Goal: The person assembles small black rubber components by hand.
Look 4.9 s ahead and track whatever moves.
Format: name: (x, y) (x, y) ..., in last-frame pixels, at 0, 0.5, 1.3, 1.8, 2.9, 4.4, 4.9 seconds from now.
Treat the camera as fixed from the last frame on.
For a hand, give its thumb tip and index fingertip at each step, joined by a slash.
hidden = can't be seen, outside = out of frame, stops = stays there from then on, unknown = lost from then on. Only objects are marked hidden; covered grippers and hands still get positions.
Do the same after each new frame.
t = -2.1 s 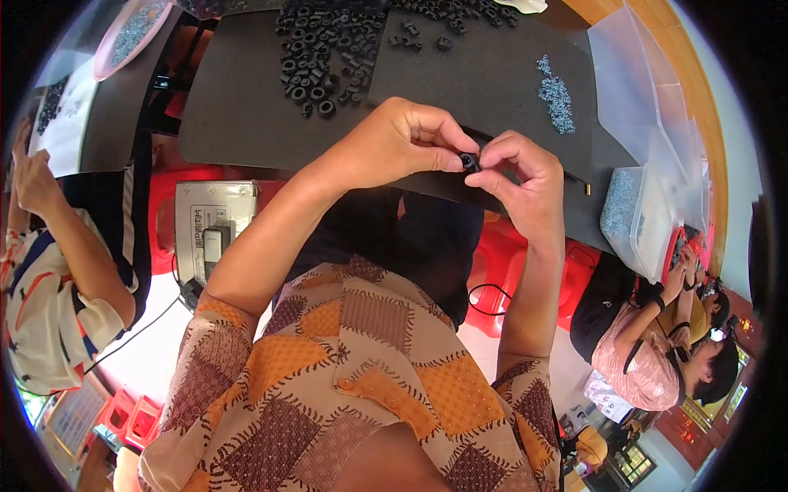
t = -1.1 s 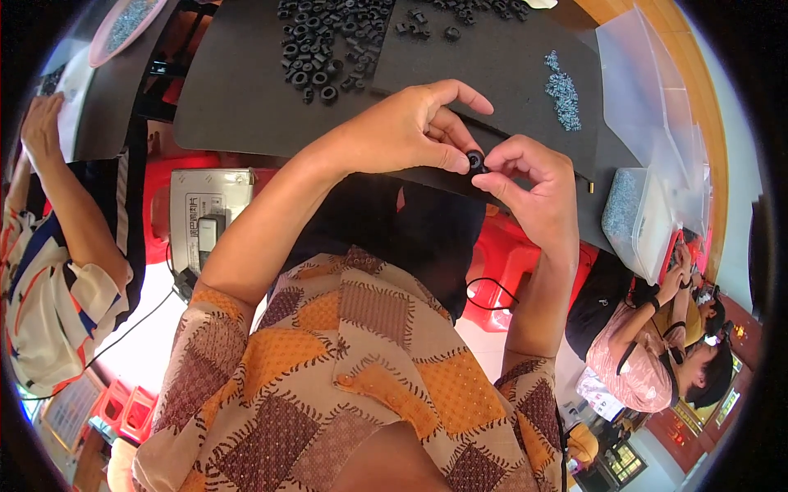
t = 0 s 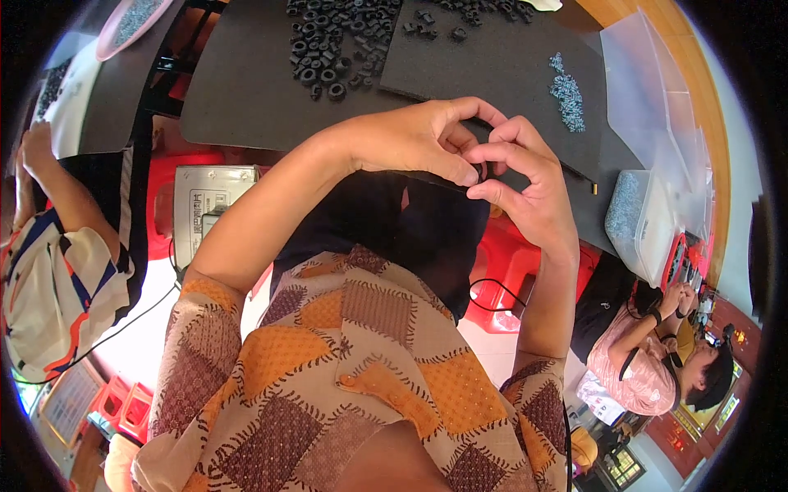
small black rubber component: (479, 171) (472, 176) (476, 182) (474, 185) (470, 183) (468, 197) (467, 201)
left hand: (472, 186)/(501, 133) (468, 188)/(500, 142) (470, 188)/(498, 146) (472, 184)/(495, 146) (463, 221)/(506, 145) (472, 209)/(487, 153) (467, 210)/(485, 157)
right hand: (471, 195)/(474, 160) (467, 197)/(468, 162) (456, 210)/(463, 164) (453, 207)/(462, 166) (451, 195)/(462, 162) (439, 221)/(458, 177) (435, 225)/(447, 176)

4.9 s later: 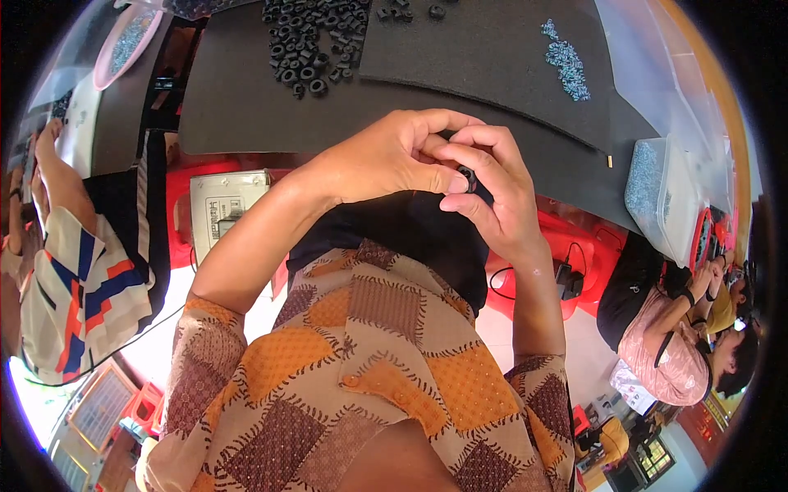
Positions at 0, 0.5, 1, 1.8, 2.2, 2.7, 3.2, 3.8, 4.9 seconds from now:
small black rubber component: (467, 178) (461, 165) (462, 166) (470, 138) (465, 128) (461, 116) (468, 138) (713, 94) hidden
left hand: (467, 187)/(484, 132) (460, 233)/(493, 127) (462, 230)/(496, 131) (453, 144)/(463, 114) (455, 116)/(465, 109) (447, 111)/(456, 96) (456, 130)/(463, 110) (462, 130)/(474, 108) (450, 133)/(462, 109)
right hand: (435, 207)/(442, 154) (429, 181)/(453, 162) (429, 175)/(455, 160) (455, 151)/(473, 131) (455, 139)/(475, 112) (464, 133)/(457, 101) (464, 145)/(456, 124) (701, 89)/(710, 88) (663, 230)/(615, 182)

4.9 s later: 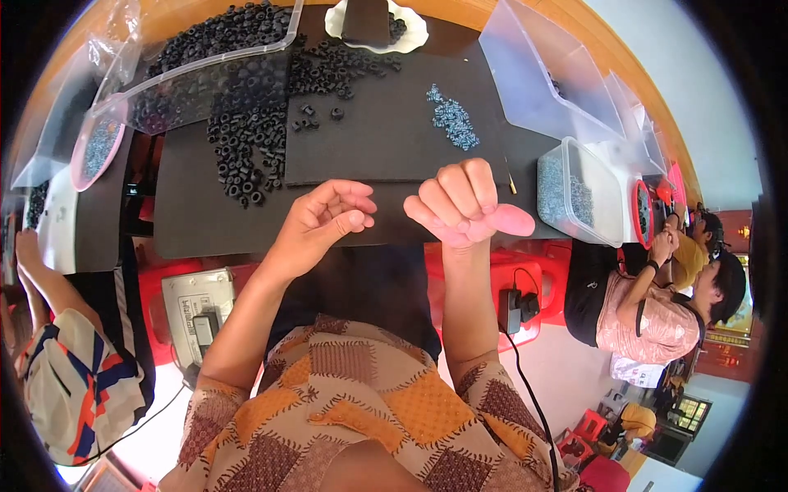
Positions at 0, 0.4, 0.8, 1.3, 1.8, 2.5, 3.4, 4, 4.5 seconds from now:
small black rubber component: (336, 113) (336, 113) (336, 113) (344, 138) (354, 169) (357, 175) (350, 172) (350, 172) (356, 170)
tiny bluish metal insert: hidden hidden hidden hidden hidden hidden (398, 129) (369, 133) (338, 139)
left hand: (360, 216)/(368, 193) (363, 222)/(371, 198) (315, 132)/(316, 116) (356, 157)/(363, 143) (348, 178)/(351, 156) (356, 184)/(359, 170) (350, 185)/(349, 160) (351, 185)/(350, 165) (354, 180)/(354, 162)
right hand: (541, 230)/(491, 211) (511, 167)/(501, 160) (486, 163)/(481, 171) (480, 154)/(483, 152) (375, 101)/(380, 89) (425, 105)/(423, 98) (405, 130)/(404, 124) (403, 137)/(409, 136) (394, 134)/(396, 126)

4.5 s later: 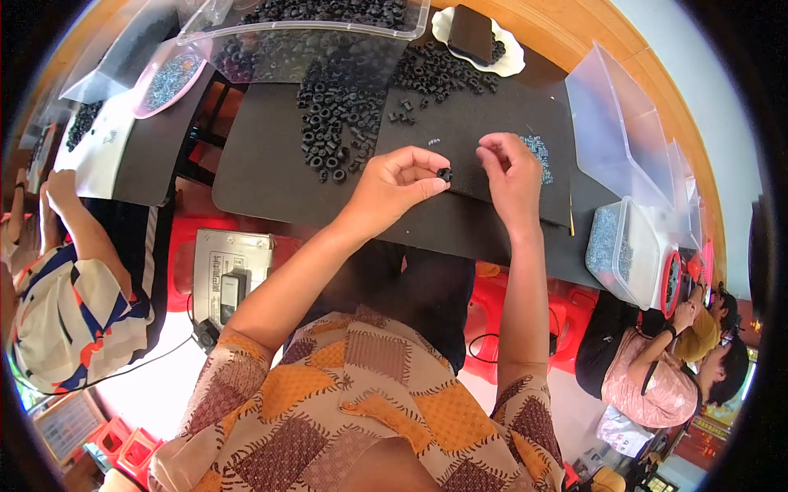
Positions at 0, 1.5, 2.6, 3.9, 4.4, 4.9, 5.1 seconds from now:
small black rubber component: (445, 176) (439, 175) (423, 164) (436, 184) (447, 192) (453, 196) (450, 204)
tiny bluish metal insert: (433, 141) hidden (441, 115) hidden hidden hidden hidden
left hand: (440, 185)/(442, 167) (431, 183)/(434, 164) (417, 173)/(422, 153) (434, 194)/(436, 176) (446, 198)/(448, 184) (448, 205)/(454, 182) (449, 211)/(454, 170)
right hand: (483, 151)/(487, 144) (448, 179)/(453, 168) (444, 124)/(448, 118) (450, 191)/(455, 182) (460, 201)/(462, 194) (458, 212)/(463, 191) (456, 224)/(451, 194)

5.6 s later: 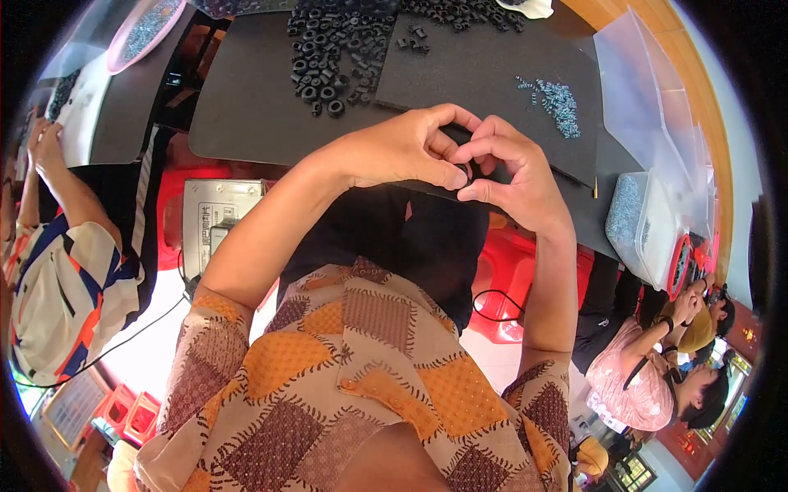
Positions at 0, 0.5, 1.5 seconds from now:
left hand: (463, 183)/(479, 137) (458, 192)/(478, 143) (452, 232)/(487, 149)
right hand: (462, 198)/(460, 164) (448, 216)/(444, 169) (436, 203)/(456, 172)

